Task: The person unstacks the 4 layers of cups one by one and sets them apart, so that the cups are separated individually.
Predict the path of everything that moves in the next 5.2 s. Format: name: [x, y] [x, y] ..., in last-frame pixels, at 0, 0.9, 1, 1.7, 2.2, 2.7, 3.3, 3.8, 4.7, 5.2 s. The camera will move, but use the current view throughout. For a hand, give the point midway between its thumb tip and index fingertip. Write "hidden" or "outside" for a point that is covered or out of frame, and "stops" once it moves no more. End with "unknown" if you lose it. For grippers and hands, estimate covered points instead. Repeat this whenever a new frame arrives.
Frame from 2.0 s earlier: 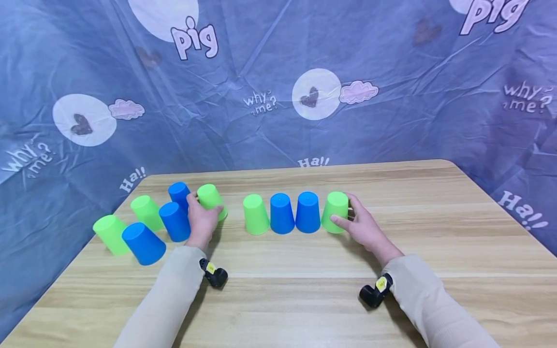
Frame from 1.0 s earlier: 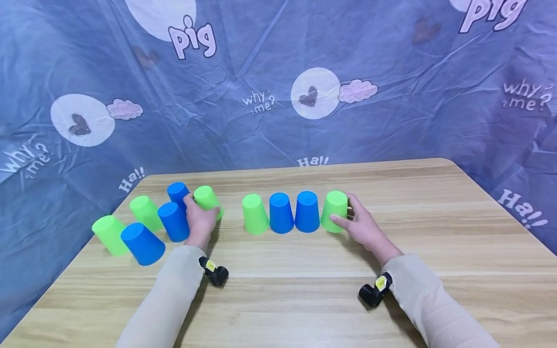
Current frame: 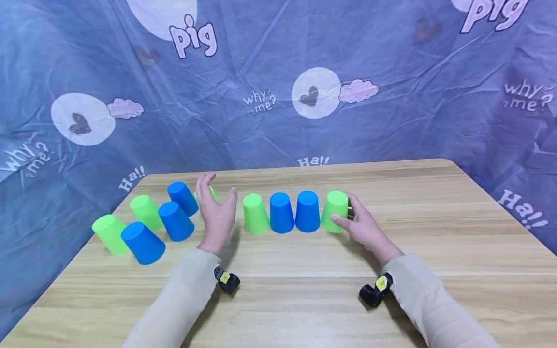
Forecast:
green plastic cup: [255, 214] [255, 214] [255, 214] [256, 212] [256, 212] [256, 213] [247, 211] [225, 215] [186, 237] [178, 243]
left hand: [227, 181] [255, 187] [256, 189] [259, 201] [262, 207] [262, 209] [254, 208] [229, 212] [189, 231] [180, 238]

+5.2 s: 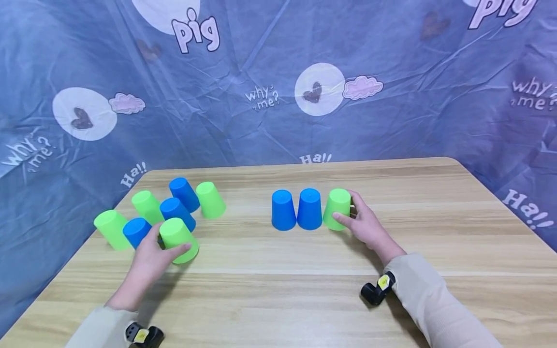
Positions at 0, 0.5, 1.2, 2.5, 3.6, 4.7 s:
left hand: [182, 235] [175, 238] [173, 237] [250, 210] unknown

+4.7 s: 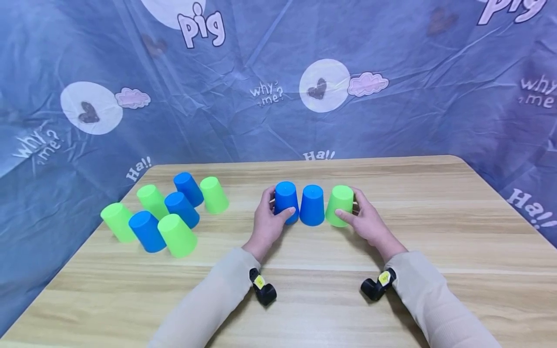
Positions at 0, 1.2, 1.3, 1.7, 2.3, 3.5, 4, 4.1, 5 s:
blue plastic cup: [286, 202] [235, 183] [227, 182] [183, 179] [121, 196] [113, 244] [116, 245] stops
left hand: [291, 197] [238, 178] [228, 176] [180, 171] [114, 191] [101, 240] [105, 244] [105, 243] [101, 218]

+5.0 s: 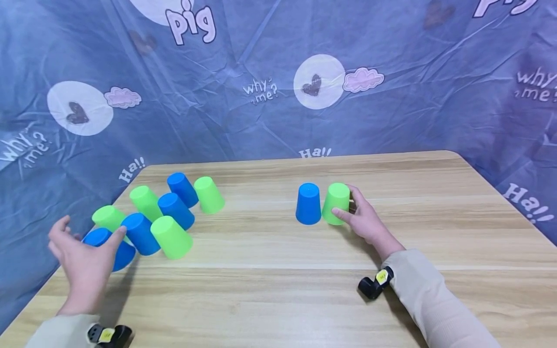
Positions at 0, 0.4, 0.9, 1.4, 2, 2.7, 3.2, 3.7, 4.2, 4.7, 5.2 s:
blue plastic cup: [308, 203] [308, 203] [308, 203] [308, 203] [308, 203] [309, 203] [309, 202] [304, 203] [287, 194] [254, 195] [199, 208]
left hand: [92, 222] [121, 199] [202, 192] [263, 190] [294, 188] [314, 195] [317, 199] [314, 197] [295, 188] [260, 189] [200, 203]

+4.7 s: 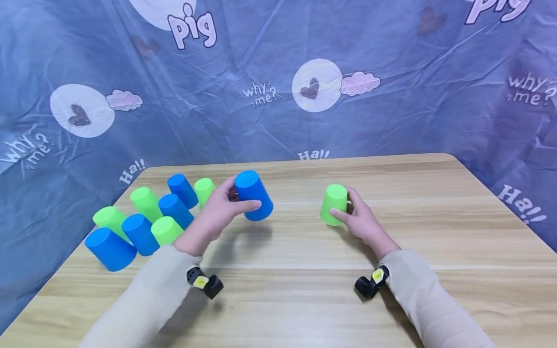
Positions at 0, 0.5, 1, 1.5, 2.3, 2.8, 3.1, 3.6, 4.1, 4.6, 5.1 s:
blue plastic cup: [253, 195] [198, 208] [146, 243] [136, 260] stops
green plastic cup: [334, 204] [334, 204] [334, 204] [334, 204] [333, 203] [331, 204] [326, 196] [299, 194] [263, 196] [232, 200] [206, 206]
left hand: [259, 189] [200, 203] [148, 240] [134, 255] stops

